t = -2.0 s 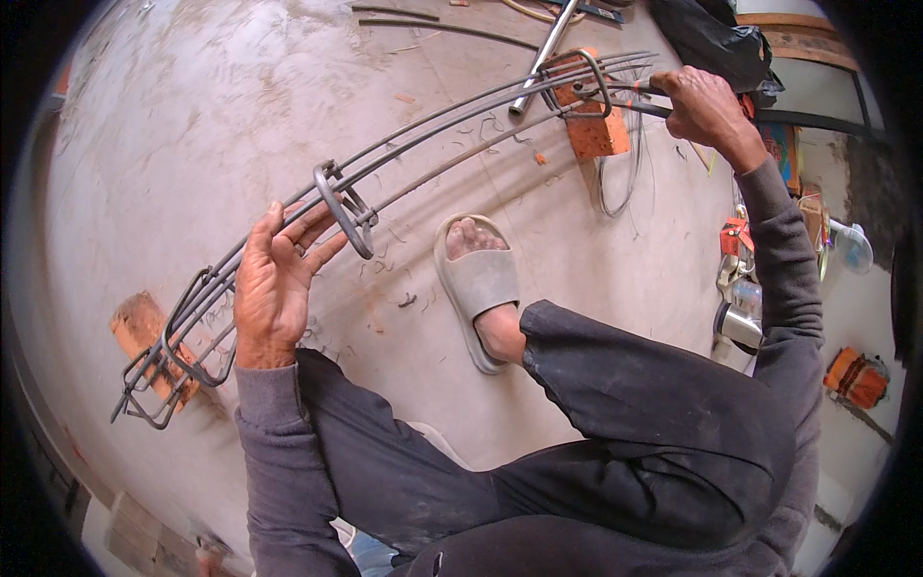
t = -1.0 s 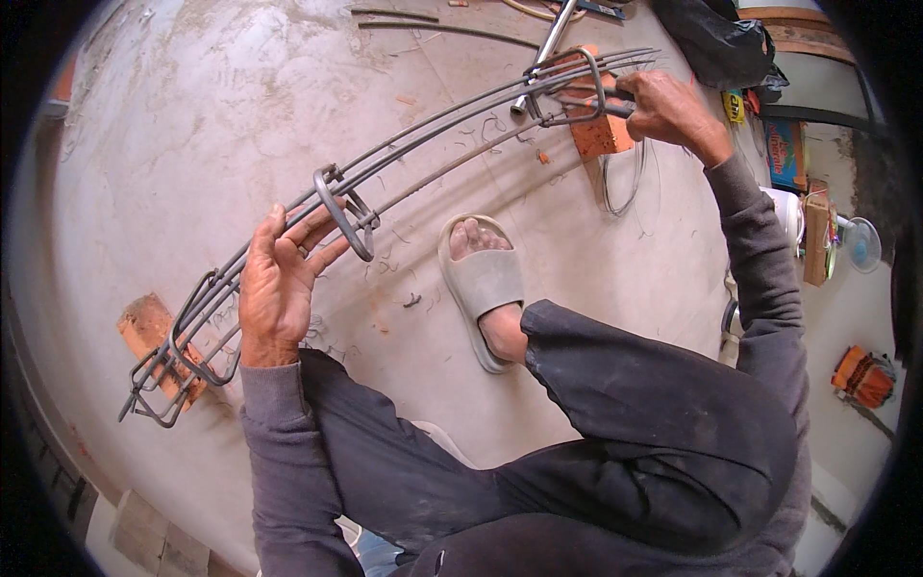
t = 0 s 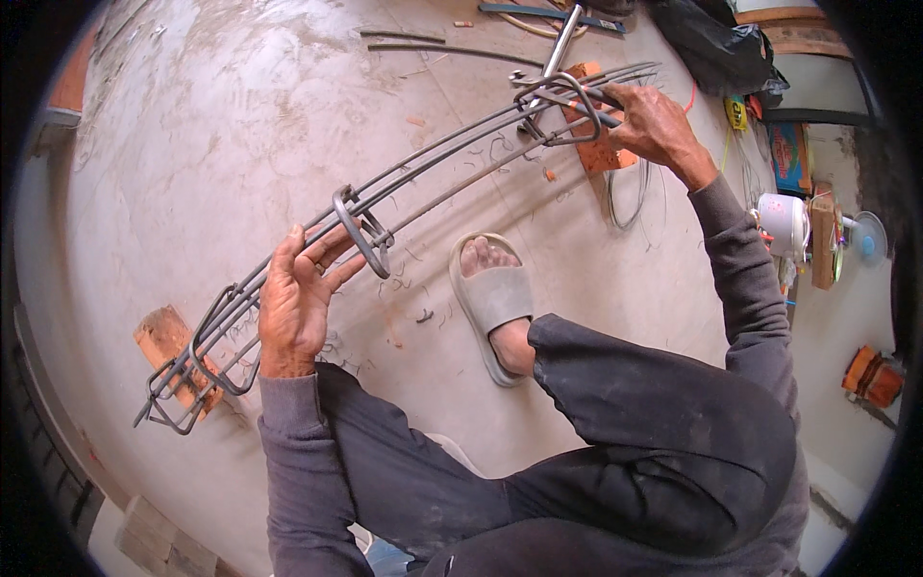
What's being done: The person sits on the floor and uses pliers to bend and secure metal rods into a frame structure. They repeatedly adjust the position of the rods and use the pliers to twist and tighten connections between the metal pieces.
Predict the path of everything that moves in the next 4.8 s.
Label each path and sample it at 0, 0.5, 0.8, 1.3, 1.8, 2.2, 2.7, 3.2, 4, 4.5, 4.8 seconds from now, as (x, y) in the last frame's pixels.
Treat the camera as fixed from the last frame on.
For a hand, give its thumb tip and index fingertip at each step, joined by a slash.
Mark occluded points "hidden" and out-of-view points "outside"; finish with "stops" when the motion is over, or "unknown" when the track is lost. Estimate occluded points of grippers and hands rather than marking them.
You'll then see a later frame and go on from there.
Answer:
pliers with grey and orange handles: (588, 104) (580, 118) (625, 165) (622, 140) (595, 130) (572, 138) (581, 149) (580, 140) (563, 151) (590, 173) (581, 131)
right hand: (618, 130)/(608, 95) (612, 149)/(607, 115) (639, 217)/(645, 175) (663, 179)/(656, 143) (628, 158)/(607, 122) (610, 160)/(600, 136) (611, 187)/(611, 160) (608, 182)/(613, 160) (586, 193)/(595, 168) (613, 228)/(618, 185) (603, 188)/(606, 141)

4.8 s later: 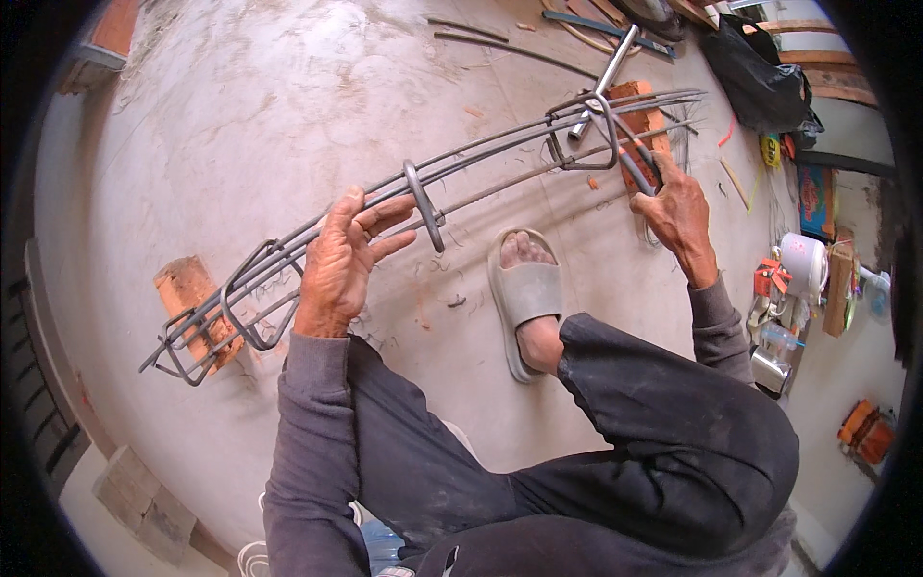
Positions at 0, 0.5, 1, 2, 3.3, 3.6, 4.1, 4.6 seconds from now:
pliers with grey and orange handles: (627, 146) (609, 136) (644, 157) (613, 188) (608, 193) (617, 207) (609, 216) (610, 212)
steel rebar frame with stirrups: (408, 199) (395, 206) (371, 221) (374, 220) (370, 224) (379, 215) stops
left hand: (347, 192)/(384, 197) (359, 187)/(387, 189) (374, 274)/(385, 254) (256, 287)/(271, 291) (258, 286)/(274, 284) (228, 306)/(244, 295) (239, 276)/(255, 273) (236, 265)/(256, 268)
right hand: (642, 203)/(649, 159) (633, 191)/(630, 147) (643, 204)/(648, 164) (601, 241)/(606, 207) (594, 244)/(599, 207) (599, 252)/(605, 219) (594, 256)/(599, 222) (593, 260)/(599, 225)

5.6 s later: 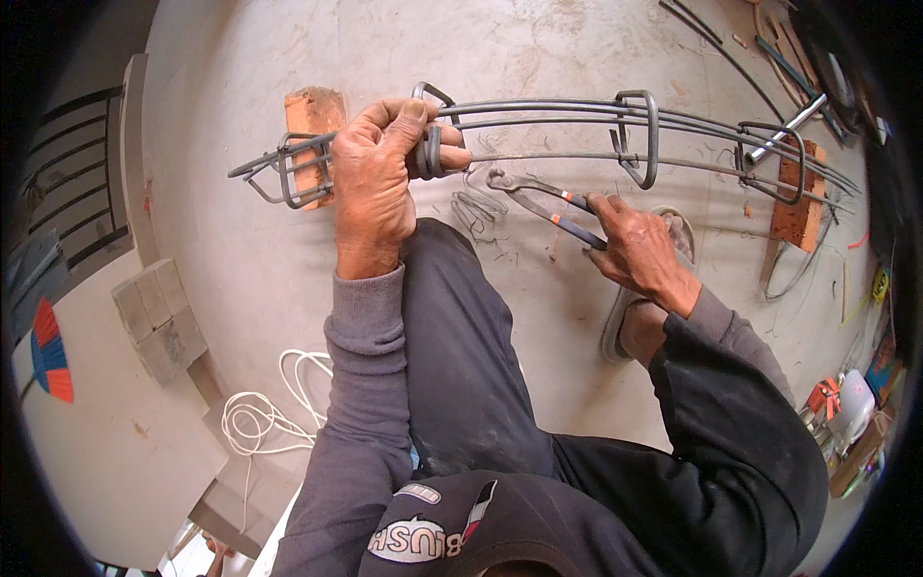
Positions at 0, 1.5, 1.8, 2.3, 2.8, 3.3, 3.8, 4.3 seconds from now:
pliers with grey and orange handles: (555, 206) (537, 221) (532, 215) (524, 215) (529, 221) (526, 224) (525, 234) (528, 234)
left hand: (417, 102)/(429, 110) (444, 190)/(432, 156) (456, 177)/(450, 156) (458, 176)/(457, 157) (461, 175)/(458, 159) (473, 176)/(455, 162) (470, 167)/(459, 166) (479, 204)/(434, 173)
right hand: (606, 253)/(593, 206) (586, 280)/(542, 242) (579, 272)/(539, 238) (570, 267)/(532, 233) (561, 267)/(557, 259) (555, 273)/(537, 265) (556, 273)/(526, 275) (564, 271)/(519, 283)

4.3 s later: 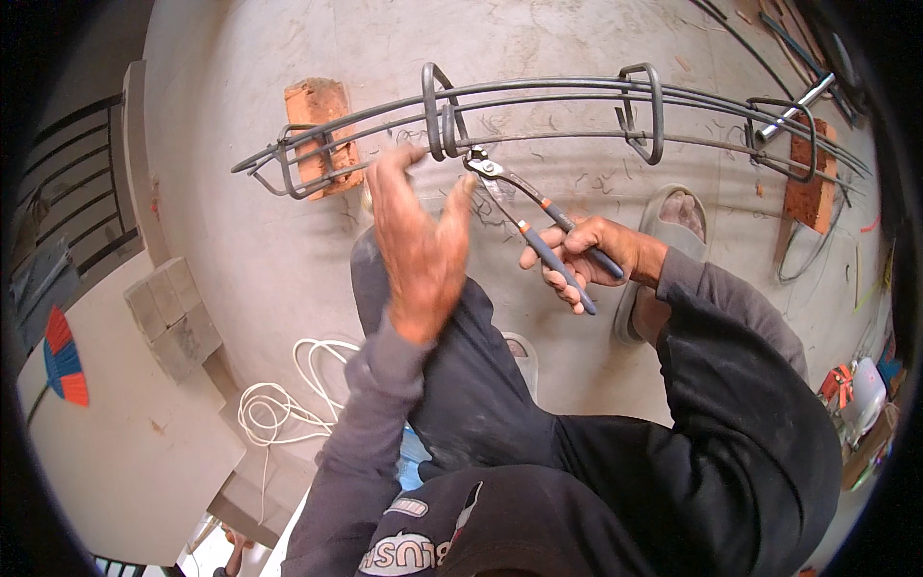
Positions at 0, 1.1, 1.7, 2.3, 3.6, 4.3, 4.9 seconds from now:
pliers with grey and orange handles: (534, 215) (540, 197) (536, 199) (538, 209) (537, 220) (538, 199) (541, 198)
left hand: (480, 186)/(433, 157) (529, 148)/(533, 169) (487, 125)/(457, 130) (447, 120)/(444, 131) (508, 203)/(501, 204) (529, 154)/(537, 173) (470, 103)/(455, 113)
right hand: (572, 252)/(527, 266) (573, 257)/(572, 202) (582, 246)/(578, 208) (584, 266)/(558, 250) (577, 259)/(539, 265) (582, 257)/(576, 194) (584, 246)/(578, 185)

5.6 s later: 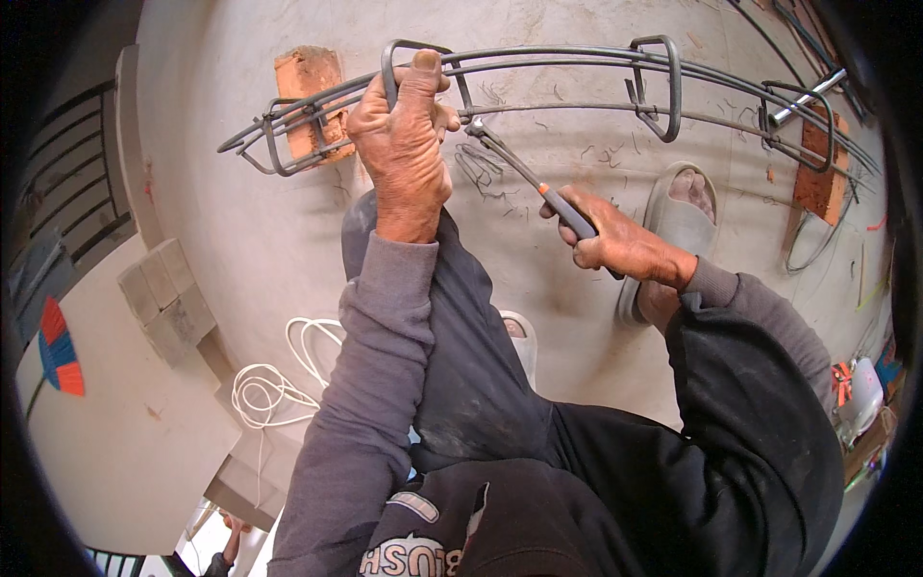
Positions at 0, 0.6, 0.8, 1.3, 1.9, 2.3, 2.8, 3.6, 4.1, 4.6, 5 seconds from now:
left hand: (428, 57)/(438, 79) (430, 57)/(438, 80) (433, 58)/(440, 82) (446, 89)/(428, 94) (529, 148)/(541, 159) (537, 149)/(537, 153) (465, 65)/(440, 73) (428, 54)/(428, 71) (435, 60)/(429, 66) (457, 137)/(422, 131) (535, 174)/(542, 164)
right hand: (586, 258)/(557, 219) (576, 246)/(536, 236) (574, 243)/(533, 245) (570, 242)/(547, 243) (573, 241)/(558, 218) (583, 232)/(580, 180) (589, 227)/(577, 182) (590, 258)/(531, 248) (571, 234)/(551, 218) (573, 234)/(554, 227) (579, 231)/(555, 230)

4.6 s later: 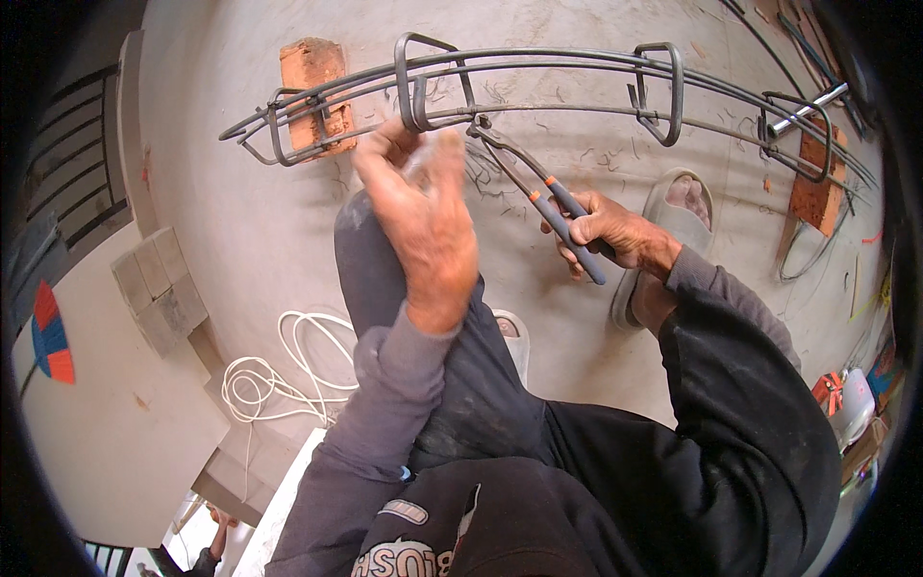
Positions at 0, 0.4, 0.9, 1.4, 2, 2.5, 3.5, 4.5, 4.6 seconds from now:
pliers with grey and orange handles: (541, 188) (541, 189) (540, 173) (565, 187) (573, 155) (579, 155) stops
left hand: (457, 133)/(422, 127) (532, 174)/(539, 165) (539, 163)/(540, 162) (547, 181)/(533, 183) (324, 107)/(325, 103) (351, 98)/(375, 85) (382, 131)/(377, 114) (396, 66)/(430, 80) (395, 67)/(426, 78)
right hand: (568, 234)/(549, 227) (575, 231)/(550, 231) (572, 235)/(570, 203) (609, 247)/(567, 220) (612, 183)/(593, 137) (619, 190)/(597, 156) (659, 191)/(650, 177) (704, 85)/(705, 74) (701, 86)/(702, 76)

